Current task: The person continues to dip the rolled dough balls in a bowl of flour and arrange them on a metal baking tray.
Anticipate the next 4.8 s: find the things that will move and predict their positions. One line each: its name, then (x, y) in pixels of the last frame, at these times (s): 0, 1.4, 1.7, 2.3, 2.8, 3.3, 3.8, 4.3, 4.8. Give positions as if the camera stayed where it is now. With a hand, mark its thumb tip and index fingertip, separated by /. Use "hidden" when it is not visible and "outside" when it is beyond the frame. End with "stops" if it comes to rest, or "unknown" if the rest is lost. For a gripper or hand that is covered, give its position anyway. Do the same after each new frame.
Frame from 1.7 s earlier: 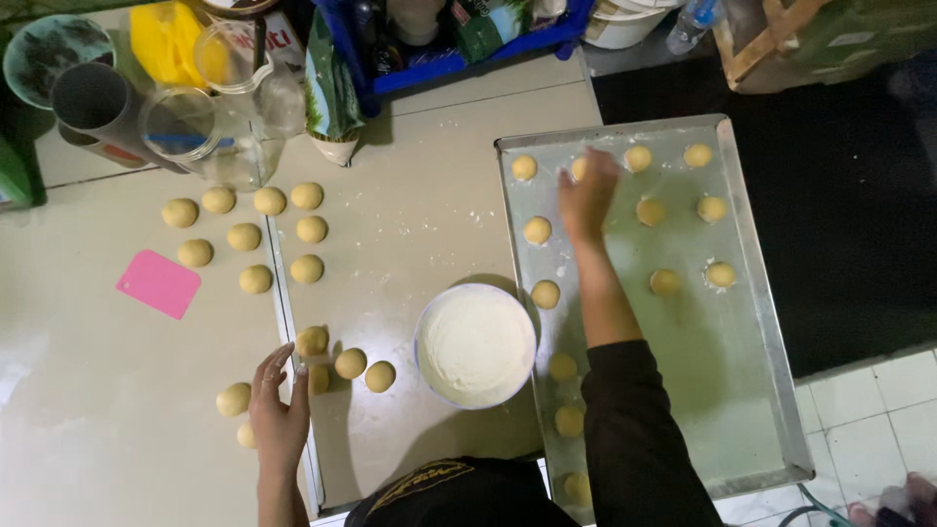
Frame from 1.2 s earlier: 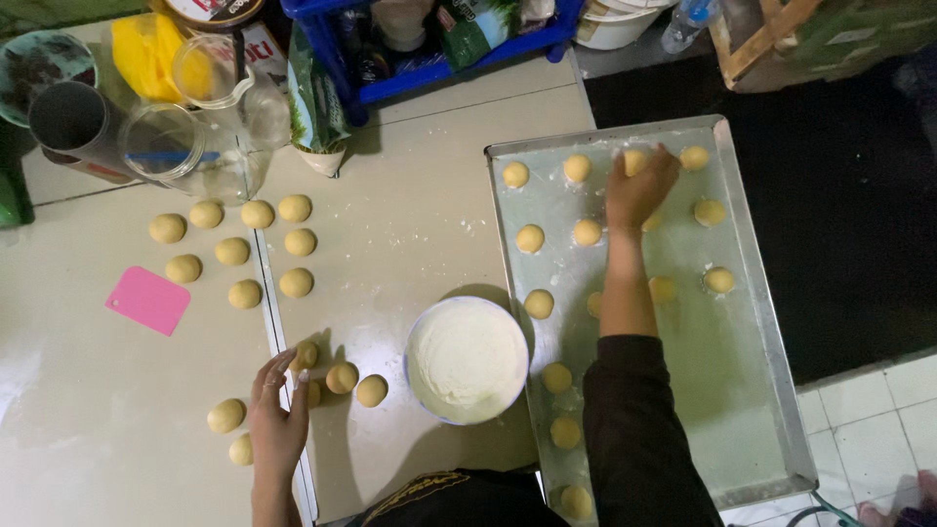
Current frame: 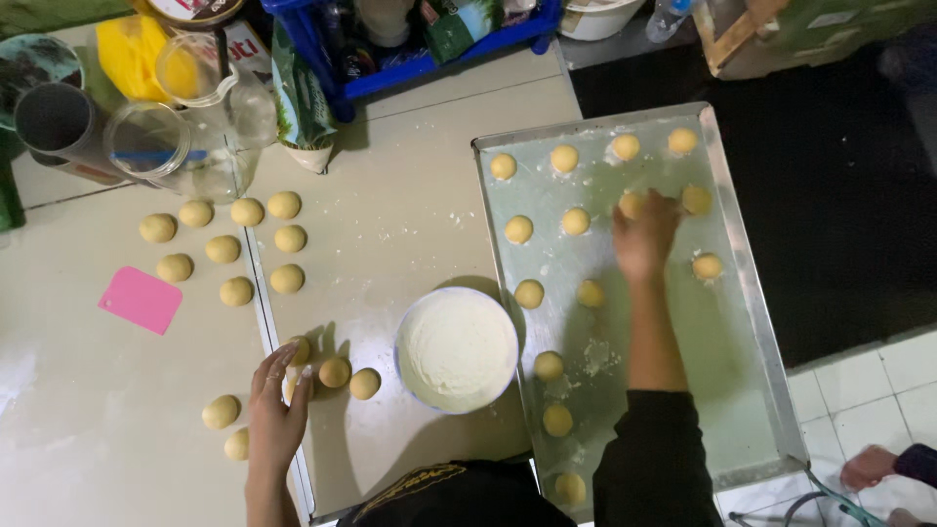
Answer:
yellow dough ball: (365, 384) (365, 434) (459, 345) (501, 353) (604, 345) (596, 351) stops
left hand: (305, 376)/(296, 349) (303, 447)/(290, 413) (326, 440)/(319, 403) (338, 449)/(324, 413) (375, 442)/(362, 405) (359, 451)/(348, 416) (350, 451)/(341, 413) (357, 455)/(345, 418) (359, 448)/(343, 416)
right hand: (617, 204)/(648, 191) (363, 447)/(356, 420) (463, 356)/(456, 336) (496, 368)/(496, 337) (588, 347)/(611, 321) (616, 281)/(648, 272) (679, 262)/(718, 264) (657, 293)/(658, 298) (529, 374)/(558, 345)

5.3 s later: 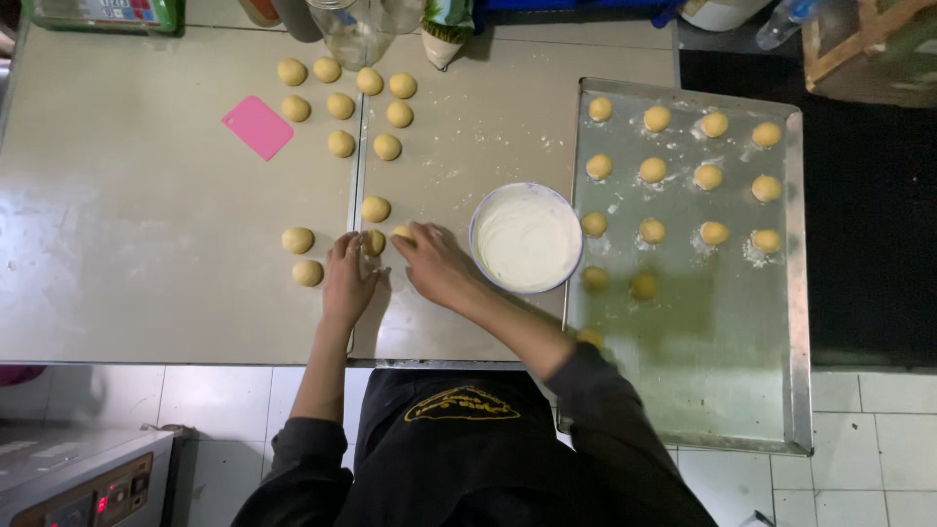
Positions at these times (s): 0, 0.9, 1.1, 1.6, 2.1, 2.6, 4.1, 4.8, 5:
yellow dough ball: (403, 234) (526, 231) (516, 257) (573, 240) (705, 287) (716, 291) stops
yellow dough ball: (372, 242) (372, 237) (372, 243) (439, 227) (537, 248) (524, 246) (774, 293) (783, 296) (783, 296)
yellow dough ball: (375, 208) (375, 208) (375, 208) (375, 208) (375, 208) (375, 208) (446, 205) (533, 243) (521, 238)
left hand: (378, 276)/(363, 236) (386, 248)/(374, 230) (381, 249)/(371, 233) (453, 245)/(444, 216) (523, 261)/(539, 240) (486, 227)/(492, 202) (457, 220)/(452, 190) (523, 259)/(534, 234) (498, 245)/(508, 217)
right hand: (411, 266)/(392, 240) (522, 242)/(516, 228) (517, 268)/(510, 253) (566, 253)/(568, 228) (689, 289)/(711, 272) (521, 256)/(516, 233) (764, 290)/(784, 286) (574, 250)/(569, 228) (523, 255)/(514, 244)

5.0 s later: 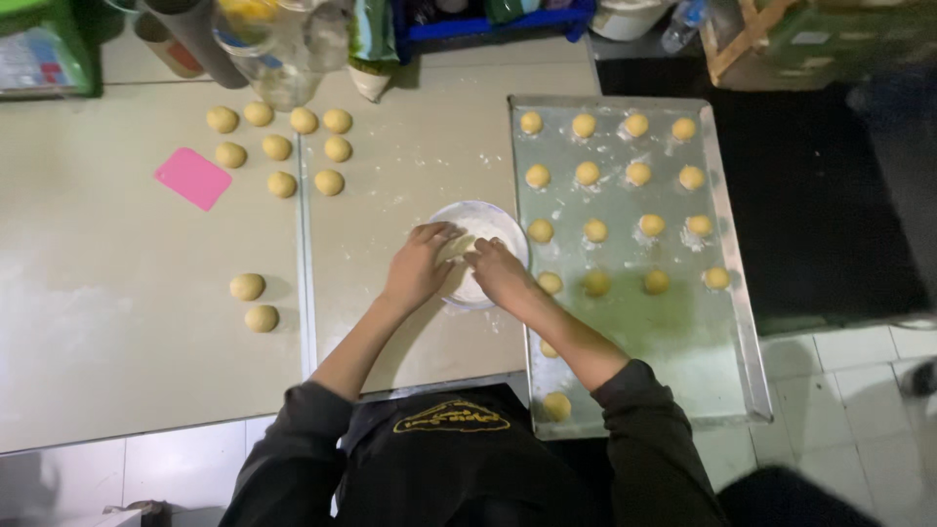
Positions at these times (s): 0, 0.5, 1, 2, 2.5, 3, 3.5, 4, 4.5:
yellow dough ball: (471, 255) (464, 259) (465, 265) (605, 335) stops
yellow dough ball: (247, 287) (256, 284) (254, 283) (481, 259) (479, 269) (458, 256) (478, 246) (464, 250) (458, 272)
yellow dough ball: (261, 318) (261, 318) (261, 318) (261, 318) (261, 318) (268, 314) (267, 317) (265, 316) (260, 294)
left hand: (447, 265)/(453, 237) (281, 297)/(252, 268) (269, 290)/(251, 276) (481, 275)/(485, 248) (461, 268)/(459, 240) (294, 333)/(255, 287) (285, 328)/(267, 307) (280, 324)/(265, 305) (279, 298)/(262, 276)
right hand: (475, 272)/(465, 261) (464, 267)/(458, 251) (464, 278)/(455, 260) (588, 331)/(605, 303) (482, 284)/(471, 258) (459, 265)/(453, 252) (475, 259)/(466, 248) (464, 266)/(451, 257) (460, 282)/(450, 272)

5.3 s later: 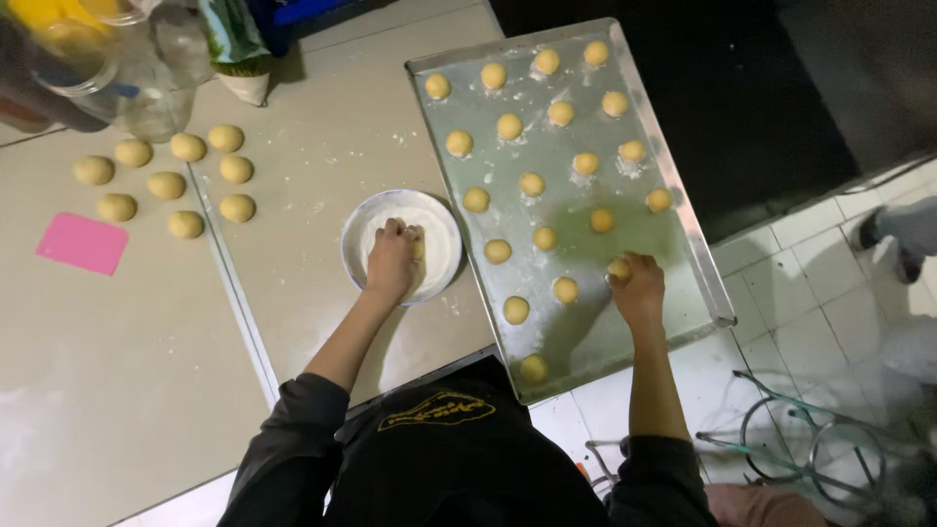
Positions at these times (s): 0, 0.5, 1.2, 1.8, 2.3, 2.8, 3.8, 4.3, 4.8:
yellow dough ball: (414, 244) (404, 251) (385, 238) (401, 265) (410, 247) (607, 228) (672, 256) stops
yellow dough ball: (236, 208) (236, 208) (232, 208) (239, 204) (300, 230) (413, 248) (394, 245) (396, 271) (390, 272)
left hand: (408, 264)/(411, 236) (380, 249)/(376, 229) (256, 225)/(224, 199) (253, 212)/(231, 196) (314, 239)/(302, 213) (411, 250)/(418, 243) (361, 248)/(360, 215) (312, 263)/(302, 230) (220, 227)/(159, 210)
right hand: (610, 276)/(623, 254) (444, 262)/(436, 241) (395, 249)/(385, 229) (414, 270)/(393, 259) (417, 262)/(405, 231) (607, 235)/(617, 212) (531, 213)/(526, 190) (411, 280)/(391, 272) (401, 279)/(387, 274)

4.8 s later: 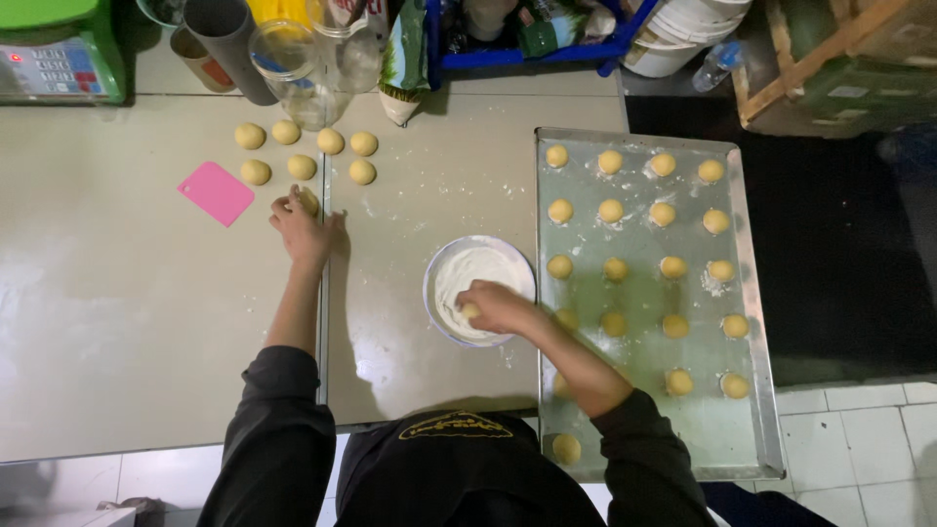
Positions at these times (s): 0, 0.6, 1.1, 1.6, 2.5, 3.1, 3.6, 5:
yellow dough ball: (470, 310) (498, 282) (554, 302) (655, 431) hidden hidden hidden (629, 444)
yellow dough ball: (305, 203) (289, 210) (454, 290) (489, 296) (477, 303) (457, 308) (489, 271) (698, 404)
yellow dough ball: (362, 171) (362, 171) (362, 171) (362, 171) (362, 171) (362, 171) (366, 167) (484, 289)
left hand: (335, 219)/(295, 189) (303, 208)/(285, 202) (458, 307)/(470, 277) (481, 311)/(487, 288) (373, 294)/(373, 268) (361, 200)/(350, 171) (373, 182)/(361, 155) (473, 303)/(481, 283)
right hand: (474, 318)/(462, 309) (492, 298)/(479, 289) (551, 312)/(551, 285) (646, 438)/(660, 418) (485, 311)/(470, 300) (463, 320)/(447, 306) (481, 282)/(476, 264) (695, 413)/(711, 392)

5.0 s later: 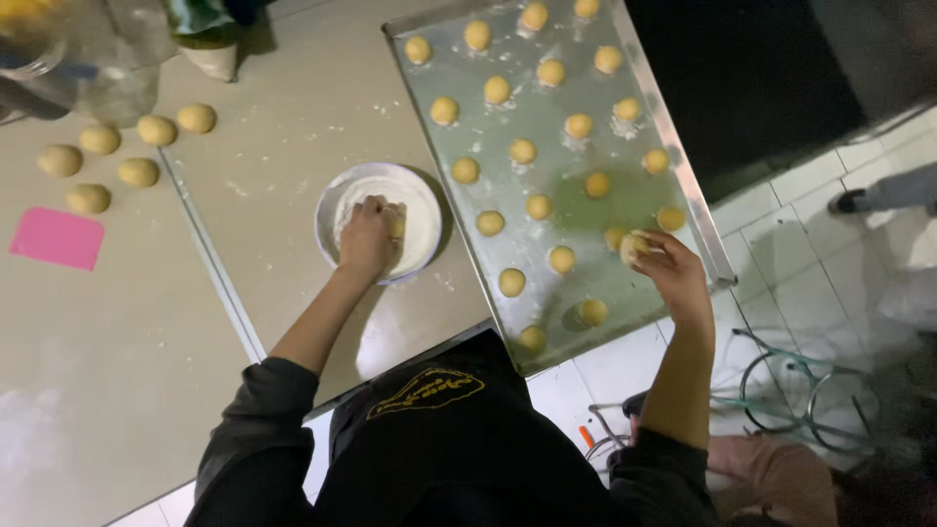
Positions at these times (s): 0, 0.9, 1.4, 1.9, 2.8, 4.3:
yellow dough ball: (635, 249) (642, 289) stops
yellow dough ball: (395, 224) (382, 232) (380, 210) (382, 212) (708, 261) (686, 269)
left hand: (391, 242)/(392, 218) (347, 232)/(343, 205) (320, 231)/(304, 210) (326, 228)/(318, 198) (322, 223)/(317, 197) (380, 258)/(364, 233)
right hand: (635, 258)/(644, 233) (467, 228)/(463, 201) (385, 221)/(371, 213) (378, 222)/(370, 221) (695, 262)/(712, 251) (377, 250)/(374, 246)

